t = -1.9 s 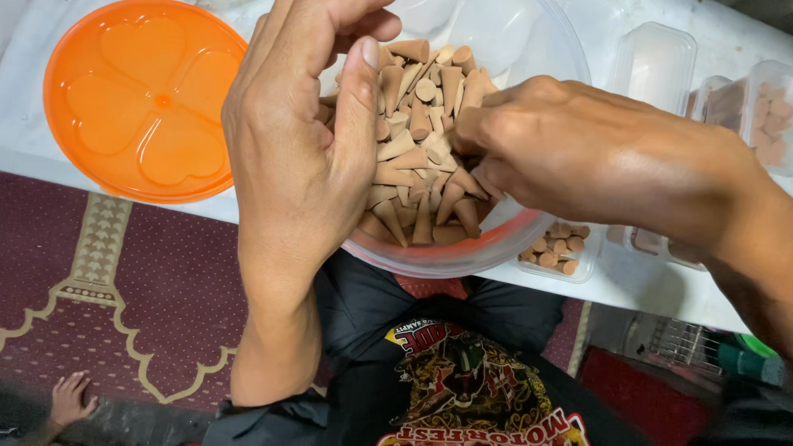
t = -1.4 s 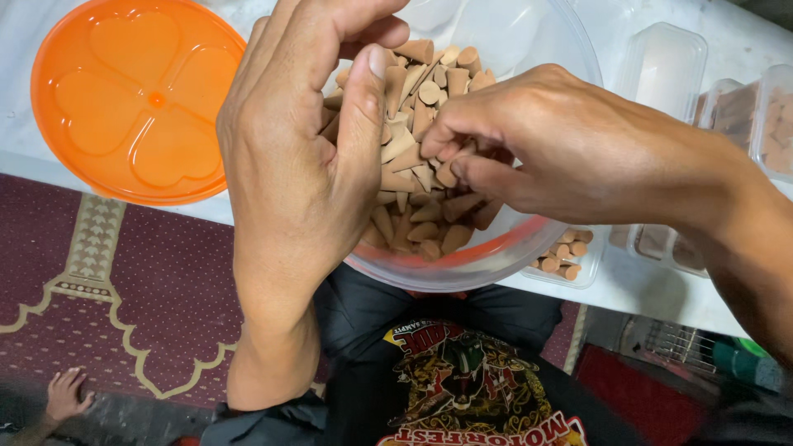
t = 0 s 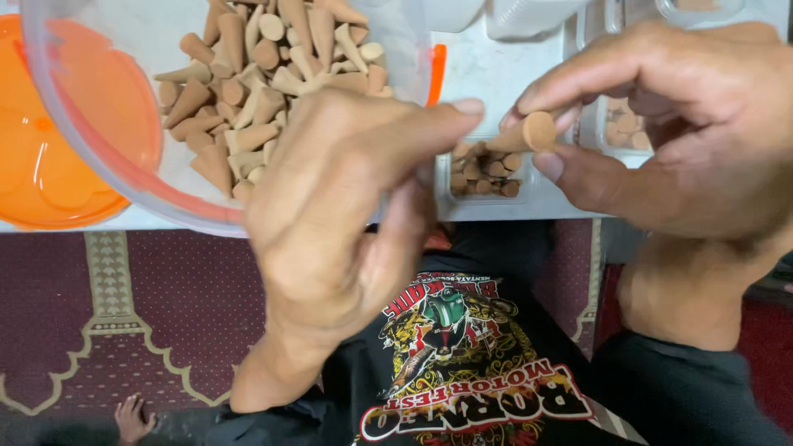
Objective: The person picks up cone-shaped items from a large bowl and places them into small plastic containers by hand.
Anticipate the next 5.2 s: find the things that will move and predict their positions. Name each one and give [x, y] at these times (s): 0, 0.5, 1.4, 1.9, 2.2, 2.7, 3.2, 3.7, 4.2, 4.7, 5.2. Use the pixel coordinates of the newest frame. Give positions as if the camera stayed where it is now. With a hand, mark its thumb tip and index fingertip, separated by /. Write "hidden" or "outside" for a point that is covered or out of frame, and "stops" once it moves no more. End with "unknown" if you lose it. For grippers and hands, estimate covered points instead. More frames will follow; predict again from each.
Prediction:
tan incense cone: [527, 133] [511, 160] [486, 161] [485, 158] [484, 157] hidden hidden hidden hidden hidden hidden
tan incense cone: hidden hidden hidden hidden hidden hidden hidden [303, 109] [553, 108] [606, 124] [532, 145]
left hand: [407, 151]/[457, 114] [457, 164]/[472, 128] [462, 160]/[459, 125] [462, 159]/[458, 123] [463, 157]/[457, 121] [435, 241]/[450, 183] [188, 84]/[208, 13] [206, 57]/[230, 26] [589, 132]/[608, 53] [610, 139]/[628, 60] [512, 152]/[534, 132]
right hand: [526, 140]/[535, 91] [510, 171]/[510, 151] [485, 168]/[487, 169] [484, 162]/[485, 163] [491, 162]/[484, 162] [490, 134]/[488, 138] [348, 99]/[346, 105] [325, 91]/[322, 77] [579, 133]/[596, 123] [592, 149]/[613, 103] [549, 151]/[563, 131]

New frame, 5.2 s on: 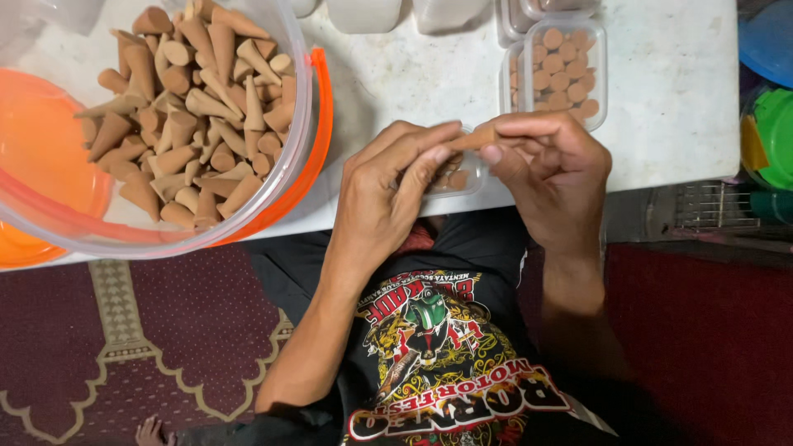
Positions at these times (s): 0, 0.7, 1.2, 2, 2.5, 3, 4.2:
tan incense cone: [473, 139] [455, 181] [445, 184] hidden hidden hidden hidden
tan incense cone: hidden hidden hidden hidden hidden [126, 92] [419, 150]
left hand: [444, 150]/[463, 127] [424, 173]/[392, 125] [420, 176]/[395, 127] [209, 228]/[198, 151] [32, 89]/[46, 42] outside [407, 175]/[388, 134]
right hand: [490, 143]/[503, 121] [457, 189]/[462, 183] [451, 192]/[440, 180] [315, 158]/[309, 135] [244, 57]/[220, 52] [161, 100]/[83, 54] [423, 161]/[421, 143]

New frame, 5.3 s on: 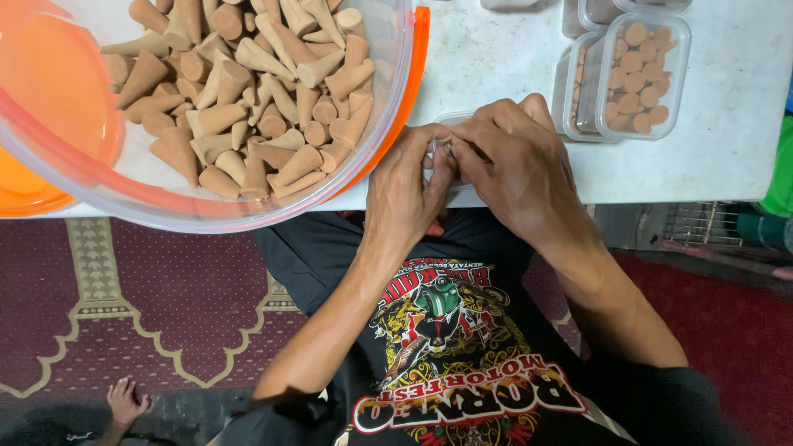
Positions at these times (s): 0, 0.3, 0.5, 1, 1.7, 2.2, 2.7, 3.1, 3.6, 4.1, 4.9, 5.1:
tan incense cone: hidden hidden hidden hidden hidden hidden hidden hidden hidden hidden [480, 83] [560, 130]
left hand: [439, 151]/[447, 138] [439, 151]/[447, 135] [441, 151]/[447, 135] [446, 146]/[452, 127] [442, 133]/[437, 106] [447, 127]/[448, 105] [466, 132]/[453, 108] [463, 130]/[425, 91] [227, 206]/[215, 115] outside [142, 8]/outside [552, 221]/[589, 168]
right hand: [459, 143]/[450, 133] [465, 136]/[454, 140] [453, 134]/[470, 143] [455, 145]/[457, 134] [467, 139]/[462, 134] [495, 130]/[492, 123] [526, 151]/[511, 138] [548, 146]/[529, 129] [405, 156]/[414, 164] [233, 162]/[275, 159] [522, 29]/[561, 13] [580, 88]/[600, 85]

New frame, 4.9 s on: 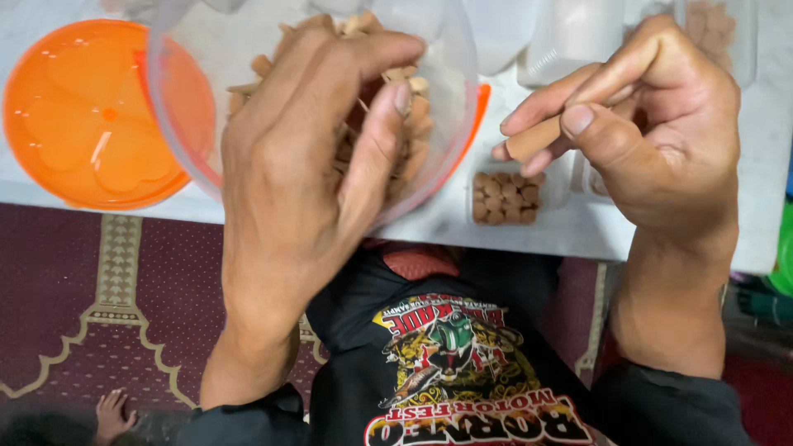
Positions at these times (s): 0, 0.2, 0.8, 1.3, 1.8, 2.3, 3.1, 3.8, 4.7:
tan incense cone: [534, 139] [586, 180] [578, 199] [543, 202] [540, 204] [540, 202] hidden hidden hidden
left hand: [395, 85]/[409, 52] [583, 237]/[611, 201] [527, 203]/[528, 151] [527, 204]/[527, 152] [526, 207]/[525, 152] [523, 195]/[525, 150] [519, 189]/[527, 177] [518, 190]/[526, 178] [525, 187]/[530, 160]
right hand: [568, 107]/[594, 100] [603, 150]/[618, 150] [579, 204]/[577, 195] [550, 211]/[546, 208] [548, 204]/[539, 201] [545, 209]/[540, 197] [557, 185]/[555, 174] [541, 191]/[536, 183] [540, 195]/[539, 185]

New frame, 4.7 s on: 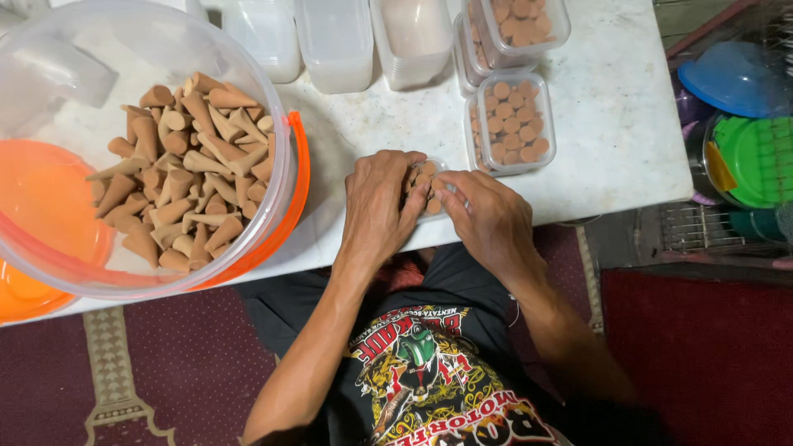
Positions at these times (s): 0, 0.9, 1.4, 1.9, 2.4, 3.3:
left hand: [424, 188]/[421, 160] [428, 192]/[427, 179] [426, 188]/[423, 167] [417, 212]/[420, 195] [391, 202]/[397, 184] [84, 192]/[95, 153]
right hand: [441, 191]/[439, 182] [443, 189]/[439, 179] [447, 198]/[447, 182] [441, 209]/[437, 194] [465, 205]/[443, 188] [215, 174]/[241, 184]

